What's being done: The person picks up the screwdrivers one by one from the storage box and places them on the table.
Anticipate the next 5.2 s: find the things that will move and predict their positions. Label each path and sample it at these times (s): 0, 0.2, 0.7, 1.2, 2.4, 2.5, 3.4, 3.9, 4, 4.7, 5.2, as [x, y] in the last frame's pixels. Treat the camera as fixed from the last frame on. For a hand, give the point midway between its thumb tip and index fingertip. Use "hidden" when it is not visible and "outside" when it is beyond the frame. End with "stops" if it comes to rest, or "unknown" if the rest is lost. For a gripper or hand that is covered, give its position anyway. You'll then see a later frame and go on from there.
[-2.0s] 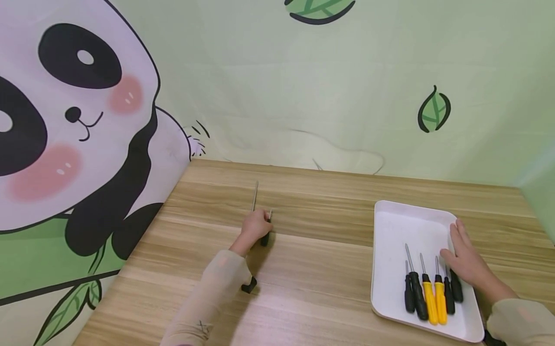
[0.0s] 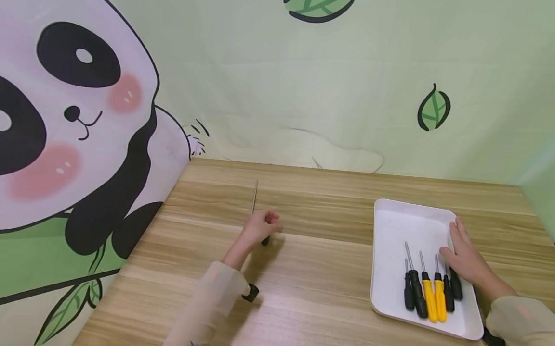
left hand: [277, 219] [282, 219] [295, 223] [310, 225] [363, 247] [368, 249] [399, 268] [403, 272] [403, 273] [401, 273] [398, 273]

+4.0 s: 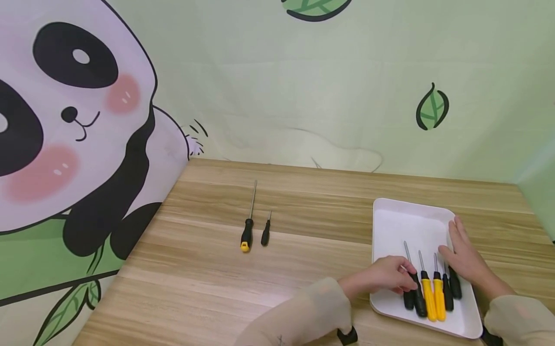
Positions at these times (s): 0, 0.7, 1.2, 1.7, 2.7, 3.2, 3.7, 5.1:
short black screwdriver: [408, 294] [409, 293] [408, 292] [409, 292] [405, 292] [407, 291] [410, 290] [390, 272]
left hand: [402, 273] [400, 272] [397, 272] [397, 273] [398, 274] [400, 269] [402, 268] [383, 251]

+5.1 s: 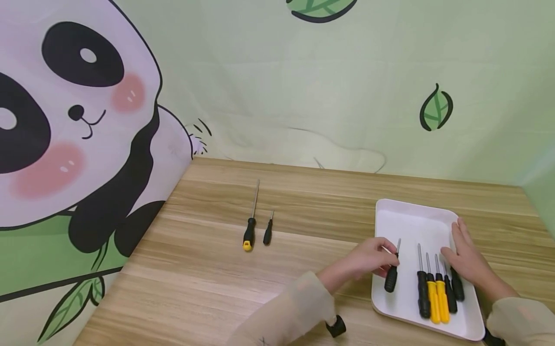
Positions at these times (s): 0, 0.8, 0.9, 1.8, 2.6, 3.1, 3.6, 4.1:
short black screwdriver: [393, 272] [366, 256] [362, 255] [334, 243] [316, 237] [309, 234] [301, 231] [296, 232]
left hand: [386, 252] [362, 238] [358, 237] [331, 226] [314, 222] [307, 219] [301, 218] [296, 218]

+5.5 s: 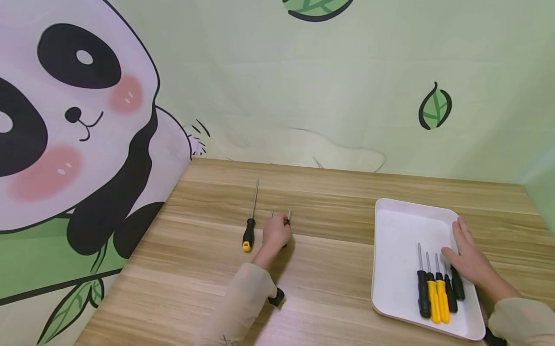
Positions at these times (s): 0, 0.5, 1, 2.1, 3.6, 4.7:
left hand: [285, 218] [284, 220] [284, 221] [306, 228] [363, 249] [400, 264]

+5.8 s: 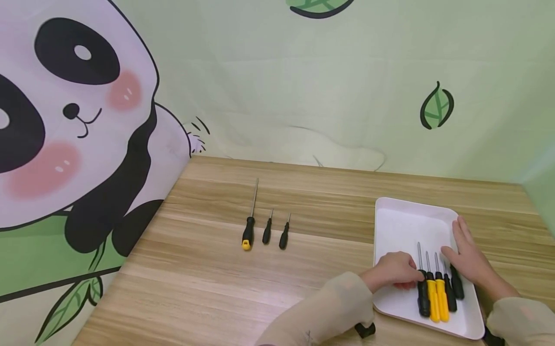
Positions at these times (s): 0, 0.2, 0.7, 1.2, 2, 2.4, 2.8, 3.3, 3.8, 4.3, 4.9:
large black screwdriver: [422, 284] [422, 284] [422, 285] [421, 286] [418, 282] [415, 277] [416, 272] [418, 267] [416, 258] [404, 248] [389, 240]
left hand: [403, 269] [403, 269] [407, 271] [408, 271] [406, 267] [404, 262] [404, 256] [407, 253] [405, 245] [394, 236] [380, 229]

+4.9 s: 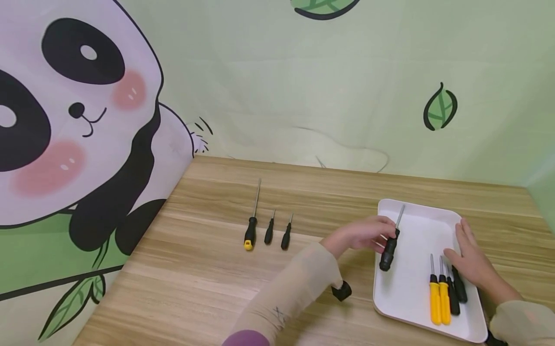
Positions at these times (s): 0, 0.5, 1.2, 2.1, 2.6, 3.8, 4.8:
large black screwdriver: [392, 241] [383, 237] [367, 233] [343, 230] [330, 232] [313, 230] [310, 231]
left hand: [383, 230] [375, 227] [361, 221] [338, 220] [327, 219] [309, 219] [305, 219]

